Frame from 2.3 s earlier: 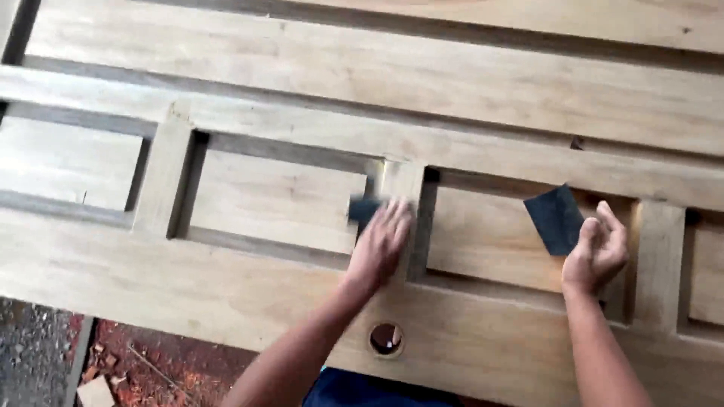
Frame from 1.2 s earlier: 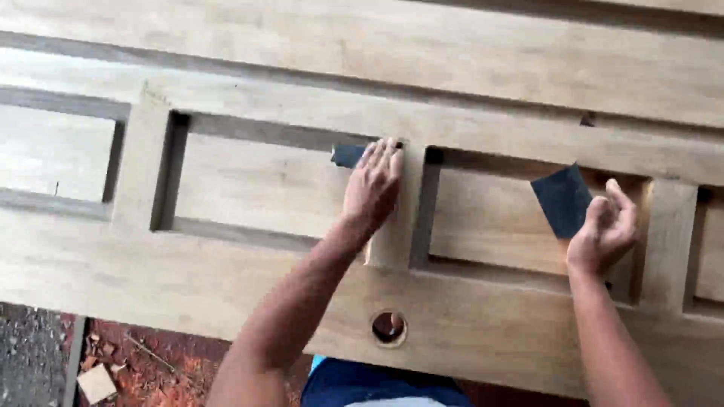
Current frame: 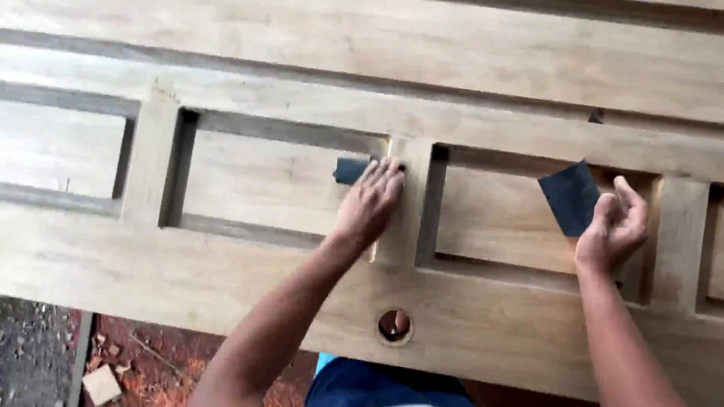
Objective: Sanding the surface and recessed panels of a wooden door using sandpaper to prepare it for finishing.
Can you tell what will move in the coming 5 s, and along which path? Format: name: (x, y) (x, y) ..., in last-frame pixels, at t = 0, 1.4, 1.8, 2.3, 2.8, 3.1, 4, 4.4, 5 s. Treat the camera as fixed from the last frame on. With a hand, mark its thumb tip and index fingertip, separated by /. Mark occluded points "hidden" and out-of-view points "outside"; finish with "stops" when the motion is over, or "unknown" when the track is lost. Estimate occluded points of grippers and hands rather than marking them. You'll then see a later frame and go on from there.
dark folded sandpaper with printed back: (360, 171) (377, 262) (379, 207) (369, 271) (370, 181) (356, 220) (454, 245) (503, 330) (607, 364)
curled dark sandpaper sheet: (570, 198) (571, 200) (572, 201) (571, 202) (571, 201) (569, 202) (561, 220) stops
left hand: (381, 192)/(401, 172) (401, 285)/(419, 267) (410, 219)/(422, 202) (404, 306)/(411, 271) (399, 191)/(414, 176) (389, 229)/(402, 221) (442, 209)/(454, 206) (492, 317)/(495, 311) (484, 270)/(504, 237)
right hand: (611, 193)/(622, 182) (625, 199)/(629, 190) (616, 196)/(624, 187) (619, 197)/(626, 187) (613, 196)/(624, 187) (616, 197)/(624, 188) (542, 287)/(561, 268) (488, 336)/(503, 307) (630, 352)/(629, 339)

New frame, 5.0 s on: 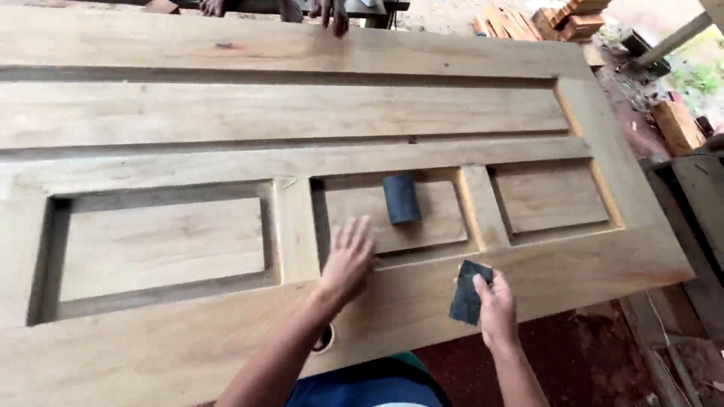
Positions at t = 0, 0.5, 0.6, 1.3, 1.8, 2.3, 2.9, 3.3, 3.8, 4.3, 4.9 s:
dark folded sandpaper with printed back: (471, 292) (526, 248) (519, 228) (512, 209) (494, 173) (521, 210) (520, 179) (504, 171) (511, 204) (497, 183) (509, 195)
curled dark sandpaper sheet: (402, 198) (415, 189) (417, 189) (424, 188) (425, 188) (422, 191) (418, 193) (421, 190) stops
left hand: (374, 260)/(378, 229) (401, 222)/(409, 197) (402, 223)/(408, 196) (390, 225)/(394, 185) (392, 228)/(390, 185) (392, 227)/(387, 190) (397, 222)/(388, 191) (390, 228)/(388, 191) (394, 221)/(390, 188) stops
right hand: (478, 275)/(475, 268) (507, 255)/(491, 247) (500, 235)/(484, 230) (493, 220)/(478, 218) (490, 178)/(481, 174) (529, 194)/(518, 189) (517, 176)/(515, 165) (487, 176)/(475, 168) (494, 219)/(480, 214) (475, 194)/(465, 190) (487, 202)/(477, 195)

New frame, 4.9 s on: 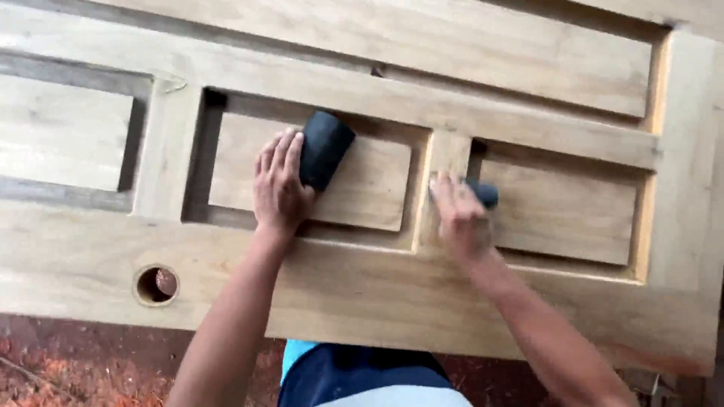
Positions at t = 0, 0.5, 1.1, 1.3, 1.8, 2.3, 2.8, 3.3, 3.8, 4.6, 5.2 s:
dark folded sandpaper with printed back: (476, 193) (471, 226) (489, 244) (489, 260) (499, 190) (490, 214) (499, 178) (488, 207) (485, 232) (489, 183) (468, 263)
left hand: (297, 179)/(300, 134) (300, 184)/(301, 136) (298, 183)/(301, 135) (298, 182)/(300, 135) (299, 187)/(300, 138) (300, 178)/(302, 135) (299, 182)/(302, 135) (302, 178)/(304, 136) (295, 177)/(301, 137) (282, 177)/(296, 132) (271, 207)/(277, 163)
right hand: (443, 194)/(434, 179) (438, 230)/(425, 217) (457, 250)/(440, 236) (458, 263)/(443, 248) (459, 185)/(459, 171) (455, 217)/(447, 201) (457, 177)/(454, 164) (452, 201)/(445, 184) (447, 233)/(442, 220) (452, 182)/(445, 172) (445, 276)/(424, 256)

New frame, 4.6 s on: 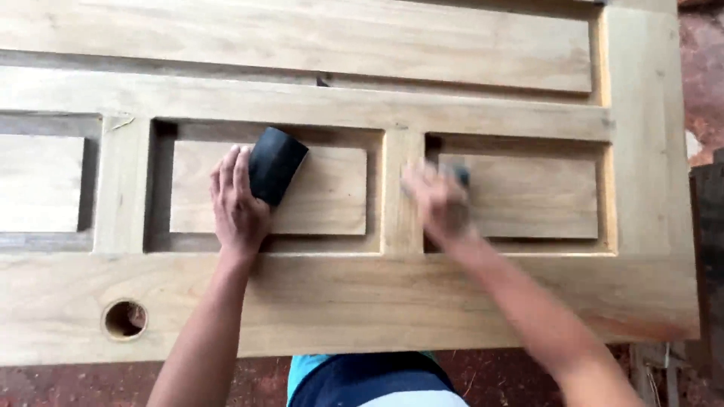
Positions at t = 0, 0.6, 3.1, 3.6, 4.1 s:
dark folded sandpaper with printed back: (450, 176) (433, 258) hidden hidden (719, 141)
left hand: (240, 194)/(246, 148) (228, 225)/(225, 180) unknown
right hand: (414, 180)/(406, 170) (412, 274)/(389, 256) unknown

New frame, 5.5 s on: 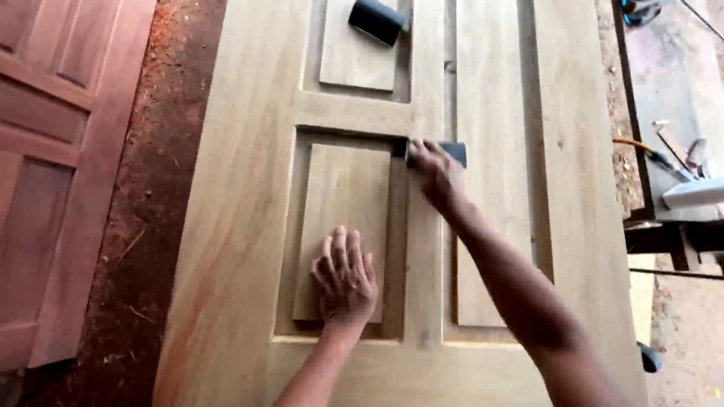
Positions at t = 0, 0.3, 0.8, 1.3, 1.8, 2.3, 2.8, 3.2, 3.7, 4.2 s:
dark folded sandpaper with printed back: (443, 154) (449, 157) (447, 120) (450, 160) (447, 126) (450, 328) (449, 268) (458, 303) (468, 290) (448, 179)
left hand: (368, 252)/(354, 231) (373, 249)/(355, 230) (368, 250)/(354, 225) (372, 248)/(360, 222) (370, 248)/(358, 223) (368, 252)/(358, 227) (370, 252)/(360, 229) (367, 251)/(358, 228) (369, 250)/(359, 227) (380, 258)/(372, 238)
right hand: (421, 176)/(406, 161) (421, 180)/(412, 166) (430, 141)/(412, 126) (431, 166)/(414, 152) (440, 150)/(414, 129) (433, 329)/(411, 306) (431, 291)/(410, 271) (441, 310)/(419, 294) (454, 310)/(429, 292) (450, 194)/(440, 194)

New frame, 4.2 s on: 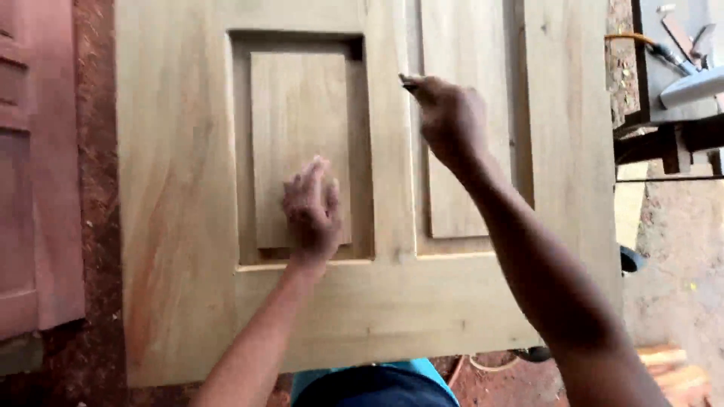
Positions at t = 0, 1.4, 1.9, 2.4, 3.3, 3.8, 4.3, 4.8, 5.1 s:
dark folded sandpaper with printed back: (409, 85) hidden hidden (390, 185) (401, 272) (381, 169) (396, 273) (379, 153) (397, 119)
right hand: (413, 102)/(402, 103) (559, 151)/(558, 151) (553, 148)/(562, 149) (554, 149)/(558, 150) (549, 154)/(557, 153) (552, 149)/(561, 148) (548, 152)/(559, 148) (552, 157)/(562, 154) (547, 153)/(557, 153)

